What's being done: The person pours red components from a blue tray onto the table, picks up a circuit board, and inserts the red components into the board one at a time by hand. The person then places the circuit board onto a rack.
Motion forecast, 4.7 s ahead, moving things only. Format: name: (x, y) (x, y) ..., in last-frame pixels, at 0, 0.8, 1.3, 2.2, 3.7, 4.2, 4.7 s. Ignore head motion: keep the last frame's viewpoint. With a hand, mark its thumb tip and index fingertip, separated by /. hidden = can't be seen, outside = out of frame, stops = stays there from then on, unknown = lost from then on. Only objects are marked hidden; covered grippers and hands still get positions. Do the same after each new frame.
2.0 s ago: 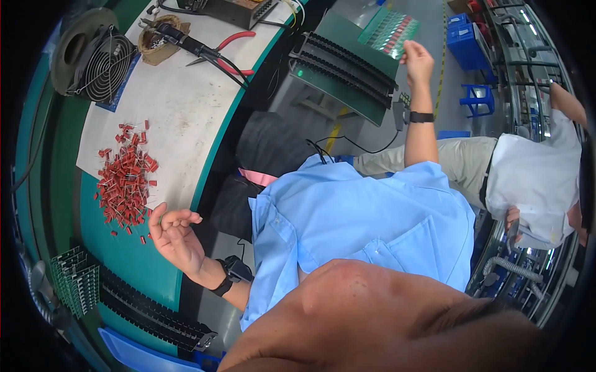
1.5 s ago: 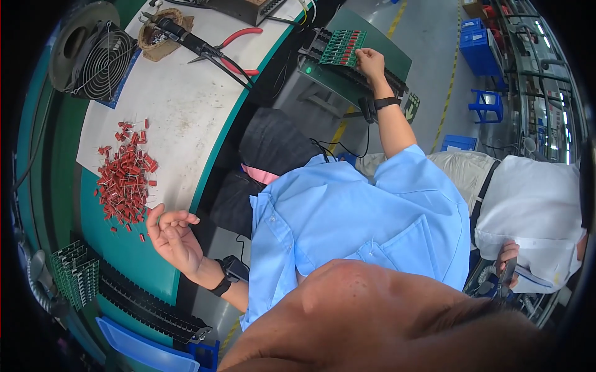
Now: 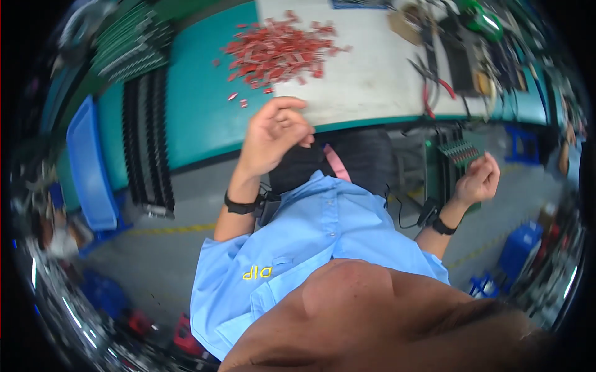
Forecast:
green circuit board panel: (135, 58) (135, 56) (151, 62) (361, 91) (326, 138) (307, 123) (322, 103)
red capacitor: hidden hidden hidden hidden (346, 49) (349, 52) (330, 82)
left hand: (297, 127)/(296, 101) (114, 61)/(113, 44) (109, 60)/(101, 47) (269, 94)/(251, 71) (296, 137)/(305, 113) (280, 126)/(285, 102) (308, 113)/(301, 85)
right hand: (485, 160)/(484, 150) (351, 87)/(351, 76) (352, 86)/(353, 76) (385, 101)/(383, 81) (351, 117)/(344, 102) (355, 57)/(358, 45) (347, 80)/(338, 71)

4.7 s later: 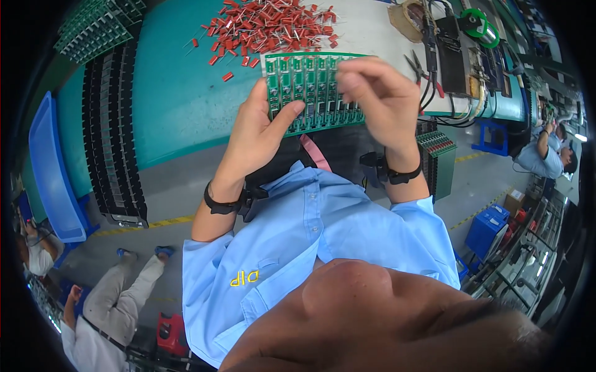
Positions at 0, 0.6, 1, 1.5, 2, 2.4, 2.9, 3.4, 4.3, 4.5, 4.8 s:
green circuit board panel: (315, 93) (319, 91) (321, 90) (322, 91) (324, 93) (319, 107) (321, 115) (317, 97) (320, 95) stops
red capacitor: (339, 74) (278, 91) (278, 91) (278, 93) (274, 86) (275, 88) (281, 90) (273, 83) stops
red capacitor: hidden hidden hidden hidden hidden (334, 44) (331, 39) (350, 46) (297, 92) (298, 91) (293, 83)
left hand: (300, 104)/(293, 72) (301, 107)/(271, 52) (299, 108)/(270, 53) (299, 107)/(270, 53) (296, 109)/(272, 53) (295, 111)/(277, 57) (298, 115)/(289, 62) (298, 106)/(272, 52) stops
right hand: (353, 73)/(343, 62) (295, 93)/(288, 85) (290, 95)/(286, 84) (289, 94)/(286, 85) (282, 88)/(281, 78) (365, 44)/(369, 38) (334, 50)/(341, 42) (351, 53)/(349, 41) (307, 95)/(301, 86) (307, 92)/(300, 84) (304, 88)/(299, 80)

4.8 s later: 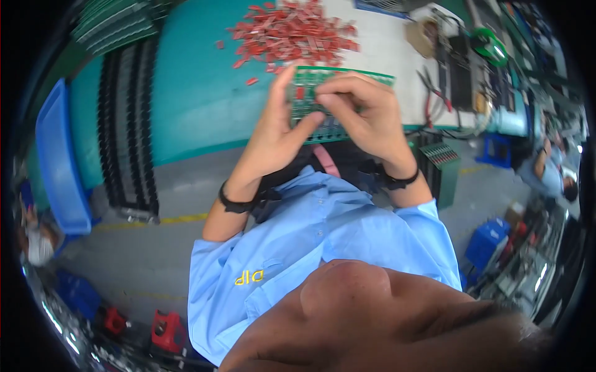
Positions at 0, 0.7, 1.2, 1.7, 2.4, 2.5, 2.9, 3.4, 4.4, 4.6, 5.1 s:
green circuit board panel: (341, 104) (342, 112) (342, 121) (342, 123) (340, 122) (341, 118) (339, 124) (333, 104) (340, 108) stops
red capacitor: (300, 93) (313, 92) (315, 92) (314, 98) (310, 98) (308, 94) (305, 98) (290, 91) (299, 95) stops
red capacitor: (317, 95) (323, 93) (325, 96) (324, 101) (320, 101) (319, 98) (316, 102) (301, 91) (310, 96) stops
red capacitor: hidden hidden hidden (359, 54) (366, 54) (368, 52) (365, 51) (373, 90) (327, 105) (327, 105) (323, 97)
left hand: (320, 116)/(300, 63) (329, 115)/(311, 63) (329, 117)/(318, 64) (326, 124)/(319, 71) (324, 124)/(317, 72) (323, 121)/(314, 69) (323, 123)/(312, 69) (316, 115)/(292, 64) (317, 118)/(298, 65) (318, 118)/(297, 64) (317, 121)/(302, 66)
right hand: (327, 100)/(323, 92) (400, 61)/(403, 55) (364, 59)/(368, 47) (366, 54)/(369, 50) (370, 54)/(369, 51) (370, 56)/(368, 49) (367, 59)/(364, 50) (381, 91)/(381, 80) (334, 109)/(331, 100) (335, 110)/(332, 100) (327, 102)/(328, 92)

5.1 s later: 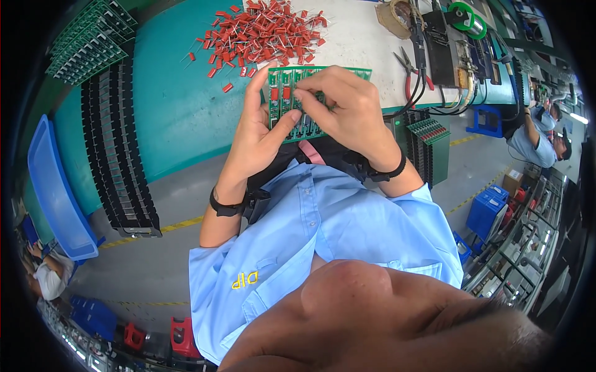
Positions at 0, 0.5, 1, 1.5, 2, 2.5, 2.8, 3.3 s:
green circuit board panel: (319, 102) (318, 110) (319, 119) (312, 99) (311, 97) (312, 98) (313, 98) (313, 102)
red capacitor: hidden hidden (317, 48) (352, 61) (309, 93) stops
left hand: (295, 115)/(271, 64) (290, 112)/(269, 68) (290, 115)/(275, 71) (289, 108)/(259, 67) (291, 110)/(259, 66) (293, 111)/(261, 66) stops
right hand: (301, 96)/(301, 86) (360, 50)/(360, 40) (325, 48)/(324, 41) (355, 64)/(347, 54) (318, 95)/(312, 86) (318, 95)/(312, 87) (316, 95)/(311, 88) (326, 76)/(322, 68)

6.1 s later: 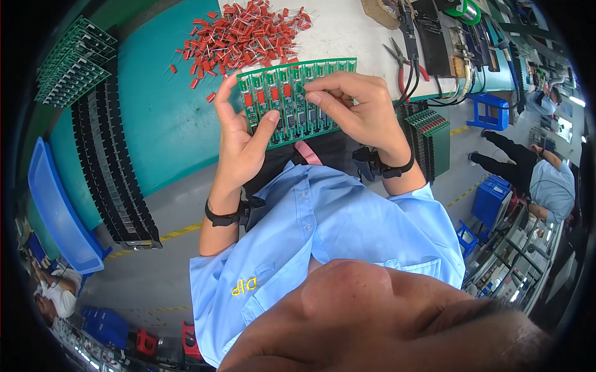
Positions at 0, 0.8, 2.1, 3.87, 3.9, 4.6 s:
green circuit board panel: (298, 100) (291, 100) (293, 106) (301, 121) (302, 120) (305, 112)
red capacitor: (249, 100) (243, 102) (248, 102) (247, 100) (248, 99) (261, 91)
red capacitor: (261, 96) (255, 99) (261, 99) (259, 101) (261, 100) (273, 93)
red capacitor: (287, 90) (281, 93) (287, 95) (286, 103) (287, 102) (297, 95)
left hand: (276, 114)/(240, 73) (270, 115)/(233, 77) (273, 115)/(240, 74) (270, 118)/(241, 74) (272, 118)/(243, 74) (286, 111)/(258, 67)
right hand: (314, 98)/(310, 88) (307, 99)/(305, 91) (311, 95)/(311, 80) (312, 35)/(312, 21) (310, 35)/(310, 20) (310, 24)/(313, 11)

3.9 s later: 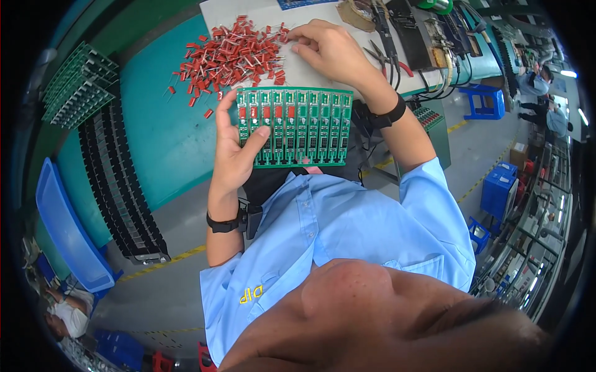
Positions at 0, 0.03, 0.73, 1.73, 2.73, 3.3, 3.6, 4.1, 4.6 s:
green circuit board panel: (294, 127) (295, 126) (297, 118) (296, 115) (292, 119) stops
red capacitor: (242, 113) (243, 111) (255, 103) (256, 103) (241, 111) stops
red capacitor: (253, 113) (255, 111) (265, 104) (267, 102) (253, 109) stops
red capacitor: (266, 113) (268, 111) (276, 102) (279, 102) (266, 108) stops
red capacitor: (278, 112) (280, 111) (287, 103) (289, 102) (277, 105) stops
red capacitor: (291, 112) (292, 110) (299, 103) (300, 102) (289, 104) stops
red capacitor: (285, 38) (285, 38) (291, 30) (313, 42) (326, 41) (308, 109) (304, 111) (306, 107) (307, 106)
left hand: (265, 127)/(235, 89) (266, 127)/(236, 89) (279, 119)/(250, 81) (279, 118)/(248, 81) (269, 125)/(236, 90) stops
right hand: (297, 47)/(296, 33) (295, 47)/(294, 33) (295, 36)/(296, 24) (316, 39)/(317, 30) (328, 49)/(324, 43) (317, 108)/(311, 104) (314, 109)/(307, 106) (314, 107)/(308, 102) (313, 108)/(309, 101)

